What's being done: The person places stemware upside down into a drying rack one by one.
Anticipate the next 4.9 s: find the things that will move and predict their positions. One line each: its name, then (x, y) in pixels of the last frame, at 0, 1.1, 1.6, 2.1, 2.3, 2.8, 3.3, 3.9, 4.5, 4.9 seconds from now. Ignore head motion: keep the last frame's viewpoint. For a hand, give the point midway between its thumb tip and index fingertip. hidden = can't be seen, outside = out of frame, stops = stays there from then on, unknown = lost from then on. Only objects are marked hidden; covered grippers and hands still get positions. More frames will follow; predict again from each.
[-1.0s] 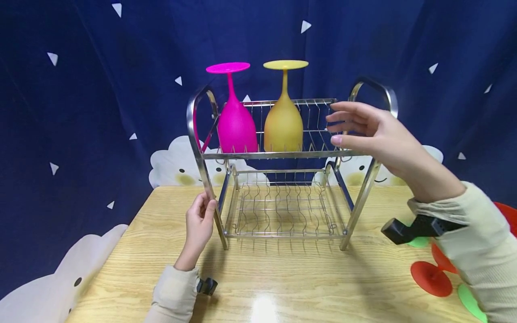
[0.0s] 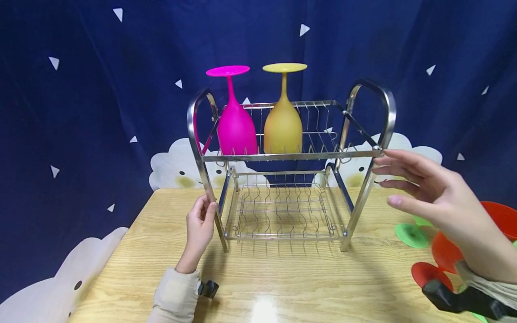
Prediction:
red plastic goblet: (448, 252) (448, 252) (448, 252) (448, 248) (448, 246) (445, 243) (448, 244) (439, 235) (432, 230) (418, 225)
right hand: (386, 177) (462, 217) (485, 234) unknown

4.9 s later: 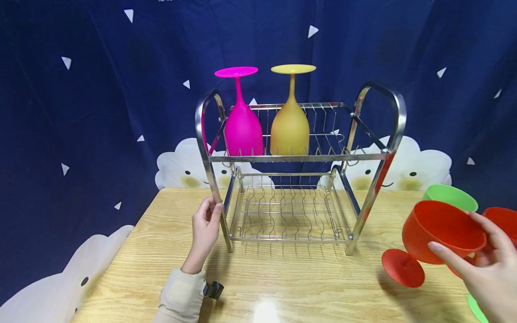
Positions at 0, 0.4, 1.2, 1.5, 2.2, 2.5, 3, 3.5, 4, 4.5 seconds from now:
red plastic goblet: (440, 233) (421, 231) (375, 231) (353, 231) (324, 236) (314, 240) (309, 240) (303, 238) (286, 219) (286, 207)
left hand: (224, 202) (224, 203) (223, 204) (228, 210) (295, 219) (313, 228) (314, 234) (300, 227) (267, 208) (259, 200)
right hand: (451, 228) (431, 225) (381, 225) (358, 226) (325, 230) (314, 235) (307, 237) (324, 233) (354, 226) (337, 228)

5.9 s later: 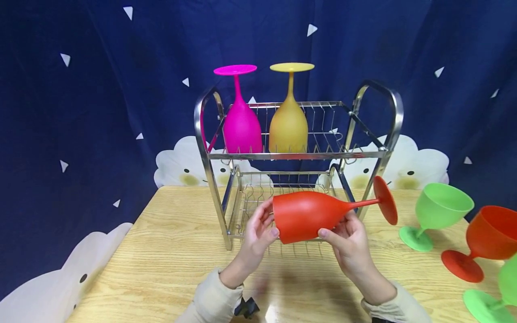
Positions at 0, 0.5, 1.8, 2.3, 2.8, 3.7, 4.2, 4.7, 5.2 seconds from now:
red plastic goblet: (308, 216) (315, 217) (353, 185) (375, 152) (373, 115) (338, 106) (333, 122) (331, 128) (331, 127)
left hand: (280, 211) (254, 210) (219, 191) stops
right hand: (325, 215) (331, 217) (372, 180) (397, 146) (395, 106) (346, 95) (339, 109) (334, 118) (340, 104)

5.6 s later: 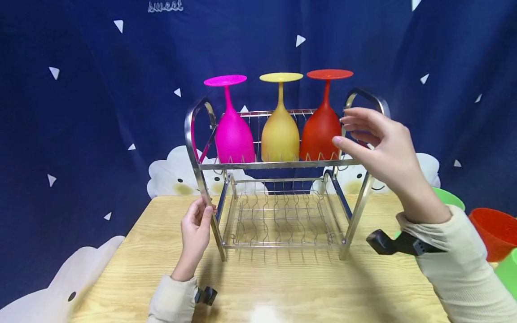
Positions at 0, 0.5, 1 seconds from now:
right hand: (340, 125) (382, 151) (402, 179)

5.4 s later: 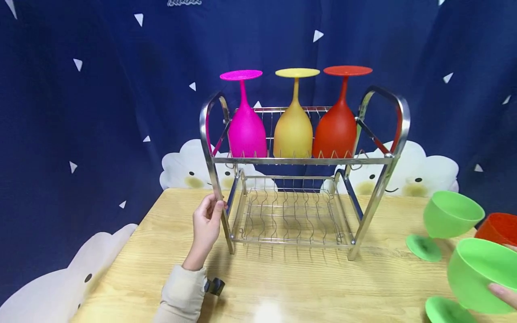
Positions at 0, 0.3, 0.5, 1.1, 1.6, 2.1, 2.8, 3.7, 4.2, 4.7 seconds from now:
green plastic goblet: hidden (461, 270) (450, 265) (413, 258) (373, 258) (351, 261) (314, 265) (302, 260) (284, 239) (294, 240)
left hand: (225, 200) (225, 201) (225, 200) (225, 200) (225, 200) (219, 200) (291, 237) (298, 247) (264, 227) (274, 230)

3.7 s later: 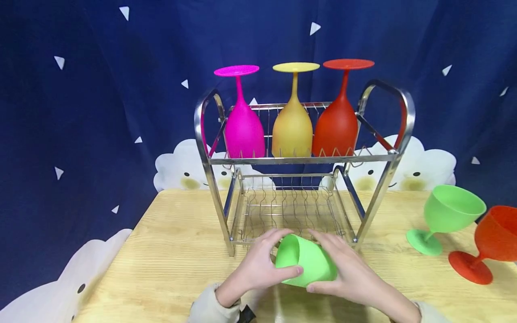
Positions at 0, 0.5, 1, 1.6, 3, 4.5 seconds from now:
green plastic goblet: (305, 262) (286, 242) (296, 242) (304, 244) (288, 236) (248, 219)
left hand: (301, 249) (265, 229) (275, 233) (282, 234) (222, 206) (222, 204)
right hand: (309, 257) (358, 239) (333, 239) (329, 232) (300, 230) (253, 210)

